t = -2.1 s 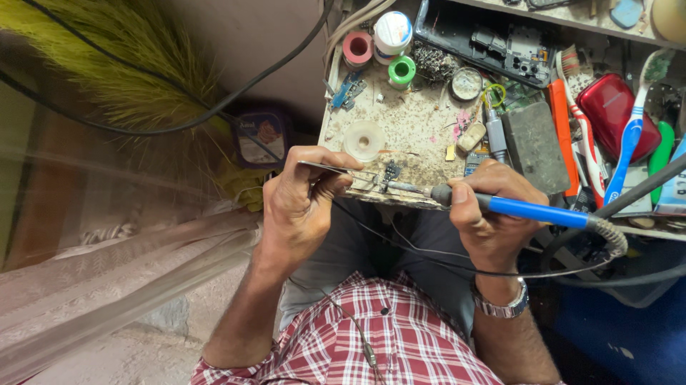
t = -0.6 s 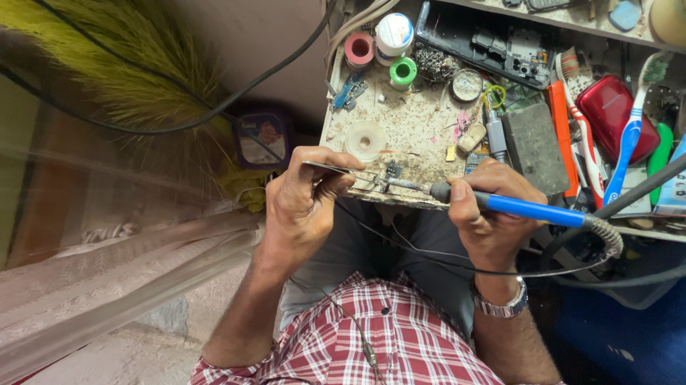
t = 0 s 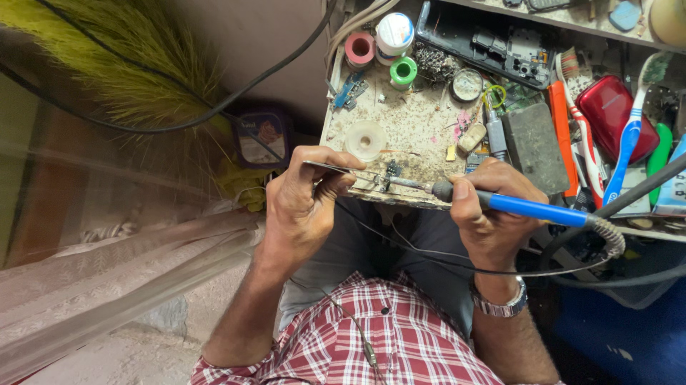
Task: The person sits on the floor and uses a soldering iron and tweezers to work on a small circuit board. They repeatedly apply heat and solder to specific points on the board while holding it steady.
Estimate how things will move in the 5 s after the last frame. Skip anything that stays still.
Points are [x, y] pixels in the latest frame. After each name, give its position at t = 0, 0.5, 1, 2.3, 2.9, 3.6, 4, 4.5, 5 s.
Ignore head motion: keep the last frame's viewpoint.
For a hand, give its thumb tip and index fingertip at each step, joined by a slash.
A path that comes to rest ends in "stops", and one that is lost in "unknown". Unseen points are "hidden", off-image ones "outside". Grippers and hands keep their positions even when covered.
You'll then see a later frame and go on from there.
blue-handled soldering iron: [496, 202] [495, 202] [496, 201] [496, 202] [521, 204] [516, 206] stops
metal tweezers: [337, 169] [337, 169] [336, 169] [335, 167] [327, 158] [338, 166] [339, 166] [336, 160] [330, 160]
left hand: [346, 173]/[340, 160] [347, 172]/[339, 161] [345, 172]/[339, 159] [346, 171]/[337, 159] [336, 160]/[324, 150] [345, 170]/[342, 154] [345, 170]/[344, 156] [346, 164]/[336, 149] [341, 165]/[331, 151]
right hand: [459, 178]/[463, 182] [459, 177]/[462, 184] [461, 177]/[463, 180] [461, 177]/[463, 184] [492, 179]/[489, 183] [485, 181]/[483, 186] stops

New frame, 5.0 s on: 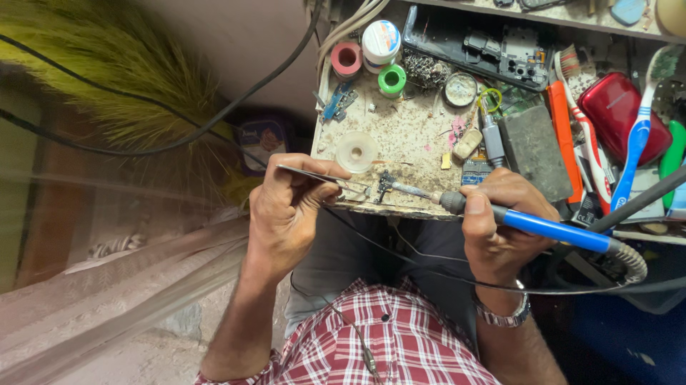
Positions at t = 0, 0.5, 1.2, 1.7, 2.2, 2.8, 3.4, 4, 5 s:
blue-handled soldering iron: [508, 218] [490, 214] [485, 212] [484, 213] [484, 214] [483, 214] [489, 215] [487, 214] [488, 206]
right hand: [473, 192]/[474, 196] [452, 188]/[456, 193] [445, 188]/[451, 193] [445, 189]/[452, 194] [445, 188]/[453, 193] [443, 189]/[450, 193] [452, 189]/[457, 194] stops

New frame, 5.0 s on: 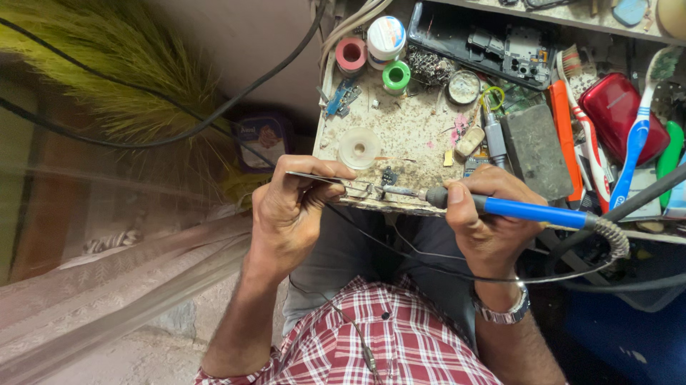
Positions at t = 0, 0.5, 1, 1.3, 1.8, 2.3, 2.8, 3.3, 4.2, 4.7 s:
blue-handled soldering iron: [492, 205] [501, 206] [499, 208] [494, 212] [481, 255] [473, 258] [458, 272] [468, 270] [491, 268] [474, 197]
metal tweezers: [325, 180] [319, 170] [319, 171] [318, 176] [323, 183] [324, 173] [320, 156] [316, 183] [317, 186] [372, 224]
left hand: [334, 180]/[326, 169] [330, 172]/[318, 162] [328, 174]/[315, 164] [328, 176]/[314, 168] [335, 185]/[321, 171] [332, 176]/[321, 165] [322, 157]/[315, 149] [318, 181]/[311, 169] [326, 182]/[310, 176] [382, 214]/[365, 216]
right hand: [454, 183]/[458, 189] [464, 180]/[466, 192] [462, 182]/[464, 191] [458, 187]/[462, 191] [440, 236]/[454, 216] [434, 236]/[446, 221] [422, 252]/[435, 238] [430, 257]/[450, 236] [457, 258]/[471, 227] [424, 201]/[454, 179]

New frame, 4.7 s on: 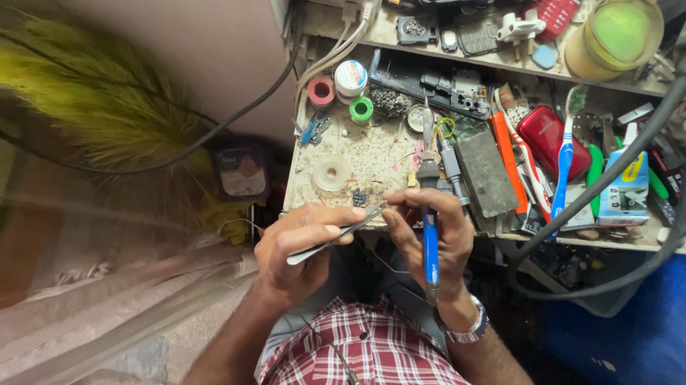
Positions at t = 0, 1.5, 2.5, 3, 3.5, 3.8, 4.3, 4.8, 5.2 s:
blue-handled soldering iron: [429, 209] [444, 233] [457, 237] [471, 255] [470, 252] [466, 253] stops
metal tweezers: [337, 234] [346, 191] [361, 178] [341, 174] [329, 168] stops
left hand: [346, 226]/[329, 226] [358, 204]/[354, 180] [370, 196]/[367, 171] [353, 185]/[342, 165] [340, 180]/[330, 166] stops
right hand: [387, 216]/[410, 194] [406, 228]/[427, 229] [415, 238]/[441, 234] [456, 254]/[454, 222] [444, 233]/[448, 225] [441, 233]/[445, 226] [437, 231]/[443, 224] stops

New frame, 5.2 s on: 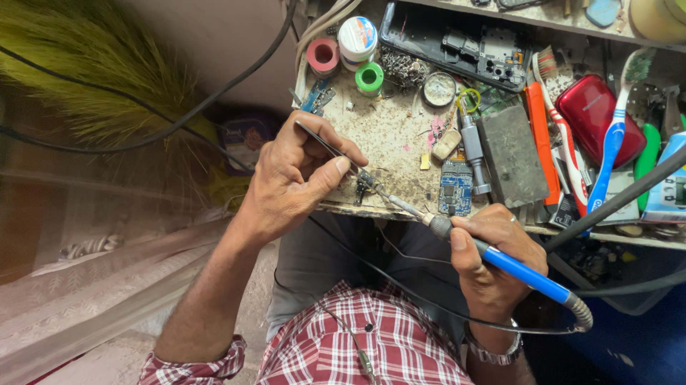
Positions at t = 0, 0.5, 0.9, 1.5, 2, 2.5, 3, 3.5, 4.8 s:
blue-handled soldering iron: [483, 251] [485, 252] [482, 252] [482, 252] [484, 252] [482, 252] [493, 251] [461, 296] [491, 244]
right hand: [452, 226]/[461, 218] [455, 225]/[462, 219] [453, 226]/[460, 220] [451, 226]/[460, 219] [455, 226]/[461, 219] [451, 226]/[460, 219] [464, 224]/[467, 218] [438, 279]/[449, 266] [463, 215]/[462, 217]

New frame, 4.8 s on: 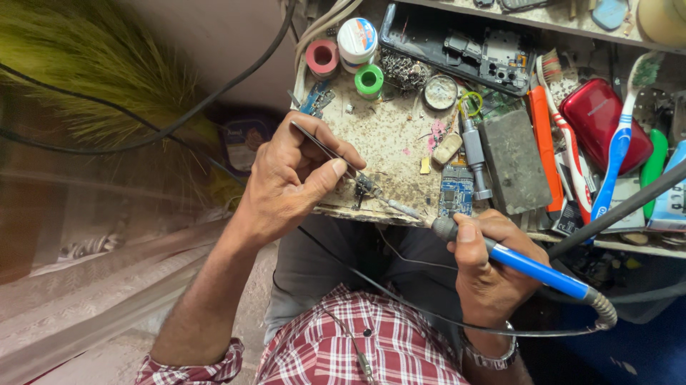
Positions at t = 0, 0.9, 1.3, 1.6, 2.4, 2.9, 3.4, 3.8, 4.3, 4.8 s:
blue-handled soldering iron: [491, 249] [530, 259] [515, 254] [494, 248] [489, 248] [490, 248] [495, 251] [507, 263] [514, 271] [492, 258]
metal tweezers: [326, 149] [329, 149] [329, 148] [325, 147] [325, 147] [326, 148] [326, 147] [325, 146] [325, 148] [305, 201]
left hand: [338, 164]/[329, 146] [338, 164]/[330, 145] [339, 162]/[331, 145] [338, 161]/[330, 144] [338, 161]/[330, 144] [339, 161]/[331, 144] [338, 162]/[330, 145] [337, 161]/[328, 142] [340, 159]/[329, 142] [329, 192]/[316, 187]
right hand: [463, 219]/[462, 221] [509, 234]/[497, 243] [491, 229]/[483, 235] [469, 219]/[466, 218] [462, 217]/[461, 214] [460, 216]/[460, 216] [471, 220]/[467, 221] [485, 235]/[479, 230] [494, 244]/[492, 230] [460, 247]/[487, 225]

